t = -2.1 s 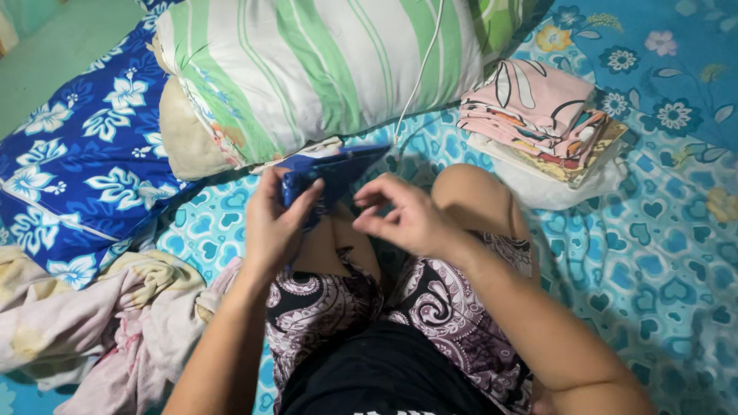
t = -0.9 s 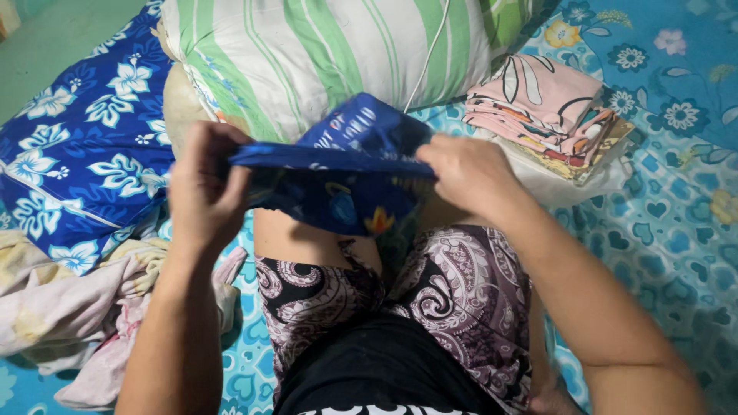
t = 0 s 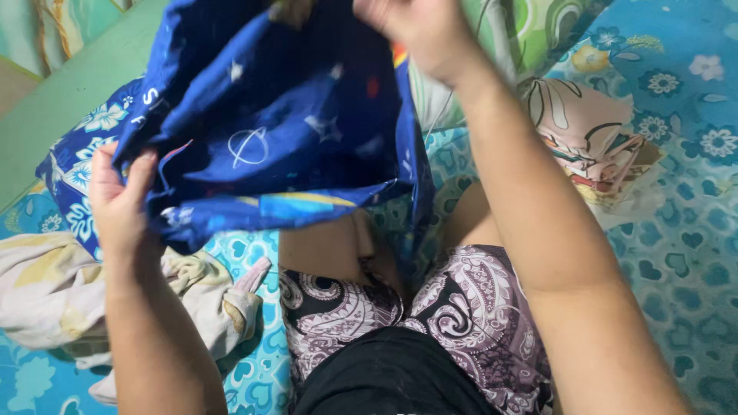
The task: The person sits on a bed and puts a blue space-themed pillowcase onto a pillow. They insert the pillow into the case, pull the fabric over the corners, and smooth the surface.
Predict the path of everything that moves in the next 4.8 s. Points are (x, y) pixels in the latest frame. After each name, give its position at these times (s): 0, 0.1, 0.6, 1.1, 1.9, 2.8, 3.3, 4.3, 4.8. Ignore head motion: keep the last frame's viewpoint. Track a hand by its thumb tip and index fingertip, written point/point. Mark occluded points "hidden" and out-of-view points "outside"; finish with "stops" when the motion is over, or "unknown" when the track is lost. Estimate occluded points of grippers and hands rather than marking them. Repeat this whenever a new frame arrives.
blue space-themed pillowcase: (283, 121) (294, 136) (331, 168) (342, 189) (298, 183) (313, 172) (306, 200) (350, 230) (371, 197)
left hand: (141, 153)/(130, 147) (179, 168)/(162, 165) (291, 174)/(280, 163) (204, 138)/(216, 141) (213, 105)/(200, 90) (178, 178)/(175, 182) (225, 169)/(210, 154) (348, 199)/(337, 157) (345, 222)/(355, 187)
right hand: (364, 12)/outside (355, 97)/(361, 33) (409, 206)/(406, 195) (429, 167)/(418, 164) (331, 198)/(326, 193) (394, 89)/(390, 88) (311, 108)/(306, 113) (353, 183)/(344, 187) (410, 130)/(389, 120)

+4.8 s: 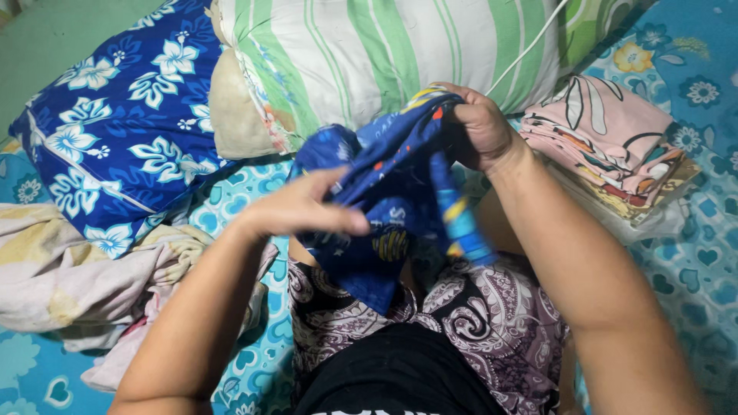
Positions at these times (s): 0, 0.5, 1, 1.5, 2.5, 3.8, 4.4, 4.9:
blue space-themed pillowcase: (386, 190) (349, 215) (349, 207) (380, 145) (357, 191) (271, 195) (143, 130) (184, 111)
green and white striped pillow: (386, 60) (386, 60) (386, 60) (386, 60) (386, 60) (386, 60) (386, 60) (387, 16)
left hand: (358, 218)/(369, 178) (318, 130)/(323, 124) (312, 169)/(327, 152) (284, 236)/(287, 202) (266, 198)/(276, 185) (144, 145)/(164, 138) (39, 87)/(10, 65) (105, 95)/(109, 88)
right hand: (435, 117)/(412, 104) (395, 240)/(367, 219) (375, 205)/(352, 184) (485, 34)/(453, 39) (422, 174)/(401, 173) (170, 130)/(171, 145) (257, 104)/(248, 78) (263, 1)/outside

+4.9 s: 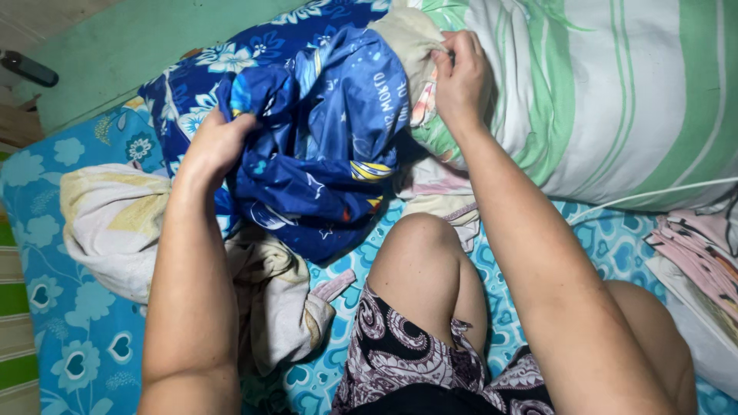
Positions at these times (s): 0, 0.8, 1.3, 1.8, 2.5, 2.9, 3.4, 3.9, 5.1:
blue space-themed pillowcase: (317, 144) (341, 155) (360, 135) (354, 129) (317, 129) (333, 119) (328, 126) (333, 127) (387, 156)
green and white striped pillow: (582, 98) (587, 116) (587, 130) (582, 134) (560, 112) (560, 112) (568, 126) (568, 138) (574, 123)
left hand: (253, 118)/(255, 107) (348, 71)/(324, 60) (381, 17)/(360, 19) (322, 153)/(313, 171) (354, 226)/(342, 231) (343, 204)/(342, 204) (329, 214)/(328, 205) (368, 184)/(345, 158) (394, 127)/(390, 107)
right hand: (437, 50)/(448, 47) (394, 121)/(401, 117) (412, 185)/(412, 181) (404, 160)/(410, 125) (346, 74)/(339, 61) (395, 71)/(391, 37) (388, 204)/(365, 183) (396, 209)/(395, 207) (402, 223)/(420, 223)

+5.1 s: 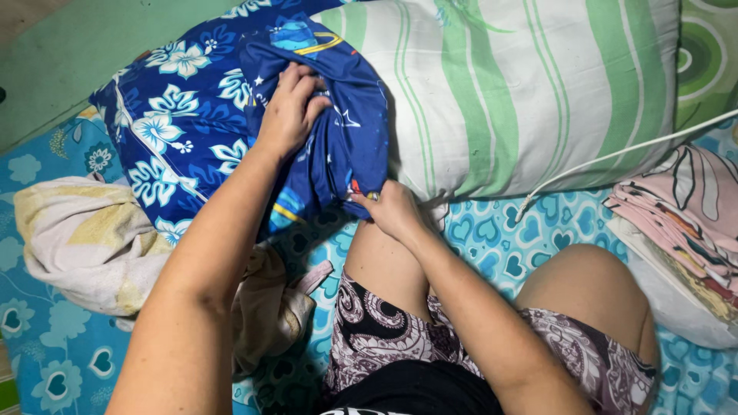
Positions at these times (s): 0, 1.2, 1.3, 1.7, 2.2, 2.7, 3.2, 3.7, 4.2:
blue space-themed pillowcase: (329, 133) (337, 126) (338, 129) (330, 127) (350, 133) (310, 148) (278, 176) (290, 184) (295, 183)
green and white striped pillow: (496, 98) (496, 98) (496, 98) (496, 98) (498, 59) (540, 66) (546, 78) (545, 79) (583, 76)
left hand: (330, 102)/(323, 82) (305, 80)/(307, 76) (315, 79)/(300, 67) (321, 61)/(319, 44) (337, 77)/(330, 66) (329, 136)/(278, 102) (319, 156)/(277, 128) (272, 166)/(254, 160) (298, 84)/(293, 89)
right hand: (353, 197)/(372, 196) (389, 179)/(423, 137) (383, 160)/(424, 111) (356, 104)/(366, 69) (335, 18)/outside (358, 132)/(345, 61) (357, 126)/(332, 63) (356, 133)/(325, 73) (362, 166)/(329, 120)

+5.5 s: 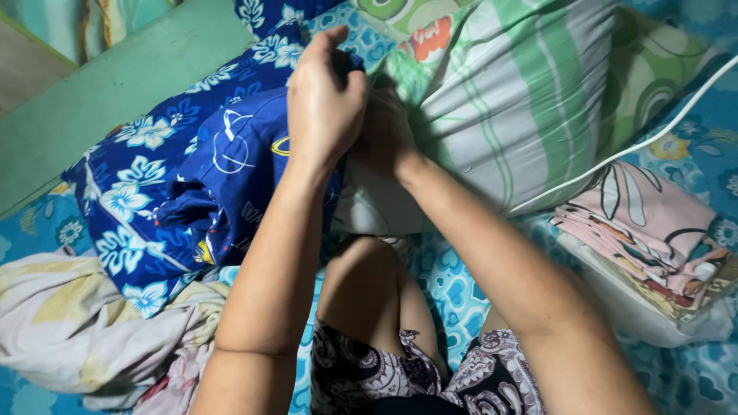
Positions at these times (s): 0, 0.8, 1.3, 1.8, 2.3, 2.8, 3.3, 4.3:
blue space-themed pillowcase: (248, 167) (285, 175) (295, 171) (319, 188) (335, 150) (325, 167) (379, 199) (374, 170)
green and white striped pillow: (484, 115) (487, 116) (488, 113) (494, 119) (493, 115) (496, 108) (519, 109) (512, 112)
left hand: (355, 71)/(342, 27) (307, 90)/(304, 99) (335, 105)/(332, 87) (374, 131)/(372, 113) (320, 107)/(304, 92) (320, 90)/(328, 107) (406, 145)/(392, 135) (369, 109)/(377, 93)
right hand: (348, 141)/(344, 119) (374, 158)/(370, 150) (353, 159)/(361, 138) (410, 113)/(407, 119) (411, 97)/(399, 92) (413, 101)/(423, 100) (470, 112)/(463, 110) (452, 148)/(459, 147)

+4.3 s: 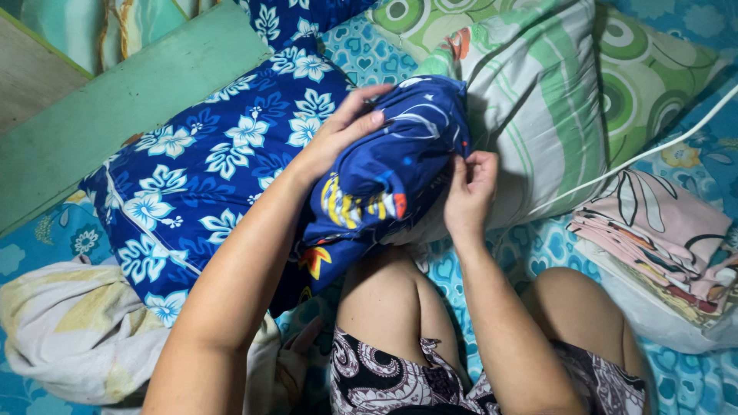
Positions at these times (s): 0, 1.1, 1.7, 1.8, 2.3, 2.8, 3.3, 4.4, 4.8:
blue space-themed pillowcase: (381, 179) (367, 189) (326, 159) (328, 156) (395, 129) (434, 96) (417, 89) (349, 133) (332, 136)
green and white striped pillow: (513, 121) (502, 126) (477, 127) (474, 122) (487, 112) (515, 105) (514, 105) (486, 116) (477, 121)
left hand: (377, 119)/(384, 104) (365, 134)/(378, 139) (277, 202)/(297, 206) (279, 203)/(299, 208) (362, 170)/(362, 157) (420, 151)/(404, 130) (400, 132)/(387, 103) (289, 192)/(291, 181) (317, 190)/(298, 184)
right hand: (455, 156)/(463, 155) (429, 162)/(440, 152) (345, 172)/(378, 148) (317, 221)/(345, 196) (429, 150)/(434, 136) (425, 193)/(445, 191) (434, 188)/(431, 181) (392, 217)/(385, 214) (369, 227)/(365, 229)

